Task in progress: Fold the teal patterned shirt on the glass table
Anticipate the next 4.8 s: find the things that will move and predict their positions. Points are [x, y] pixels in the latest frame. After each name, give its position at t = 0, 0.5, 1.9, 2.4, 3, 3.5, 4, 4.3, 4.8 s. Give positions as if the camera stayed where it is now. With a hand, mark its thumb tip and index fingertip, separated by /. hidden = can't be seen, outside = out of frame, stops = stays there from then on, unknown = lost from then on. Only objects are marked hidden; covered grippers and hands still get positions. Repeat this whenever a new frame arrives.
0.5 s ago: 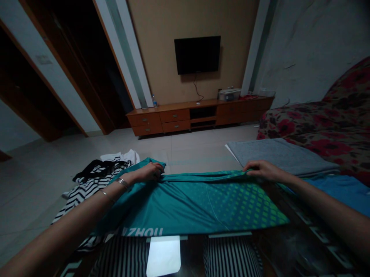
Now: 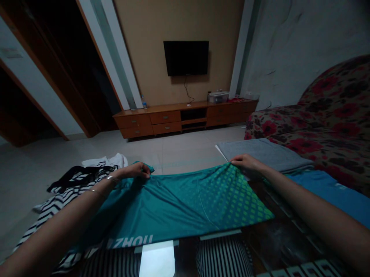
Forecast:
teal patterned shirt: [173, 206] [174, 204] [178, 256] outside outside outside hidden hidden hidden
left hand: [149, 178]/[148, 178] [151, 175]/[151, 171] unknown
right hand: [231, 163]/[228, 165] [228, 163]/[229, 161] outside unknown

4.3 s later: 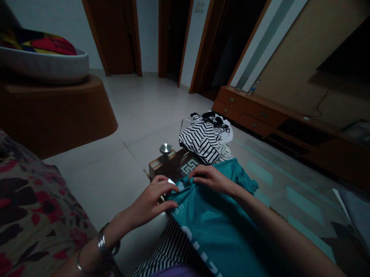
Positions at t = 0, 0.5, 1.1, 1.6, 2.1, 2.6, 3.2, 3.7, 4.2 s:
teal patterned shirt: [240, 235] [236, 233] [249, 244] [253, 244] [249, 236] [254, 239] [258, 241] [252, 225] [249, 222]
left hand: [178, 205]/[179, 195] [170, 206]/[176, 197] [175, 199]/[176, 188] [198, 178]/[195, 171] [192, 177]/[189, 175] [208, 171]/[209, 170] [236, 165]/[236, 160] [225, 165]/[236, 158] [223, 166]/[229, 164]
right hand: [192, 180]/[189, 181] [182, 176]/[183, 178] [187, 175]/[189, 174] [233, 162]/[234, 159] [239, 159]/[238, 159] [238, 163]/[237, 160] [255, 158]/[253, 151] [253, 169]/[247, 166] [250, 162]/[246, 162]

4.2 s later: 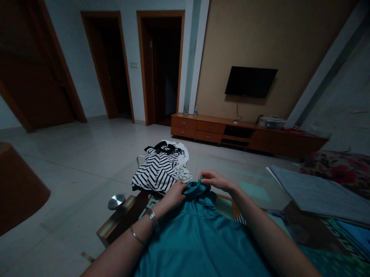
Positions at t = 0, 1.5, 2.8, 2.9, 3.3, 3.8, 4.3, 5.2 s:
teal patterned shirt: [220, 246] [222, 253] [241, 267] [243, 269] [243, 272] [245, 274] [245, 274] [229, 261]
right hand: [200, 183]/[198, 183] [197, 173]/[198, 174] [219, 191]/[215, 188] [210, 192]/[207, 189] [217, 191]/[212, 182] [214, 194]/[218, 194] [216, 191]/[217, 188] [191, 173]/[192, 172]

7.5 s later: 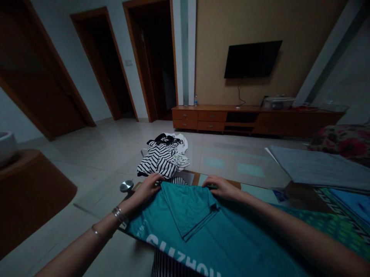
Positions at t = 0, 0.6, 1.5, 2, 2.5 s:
teal patterned shirt: [231, 237] [236, 236] [243, 244] [243, 239] [243, 240]
right hand: [210, 191]/[204, 189] [216, 187]/[207, 188] [203, 225]/[199, 224] [186, 229]/[186, 230] [201, 205]/[200, 203]

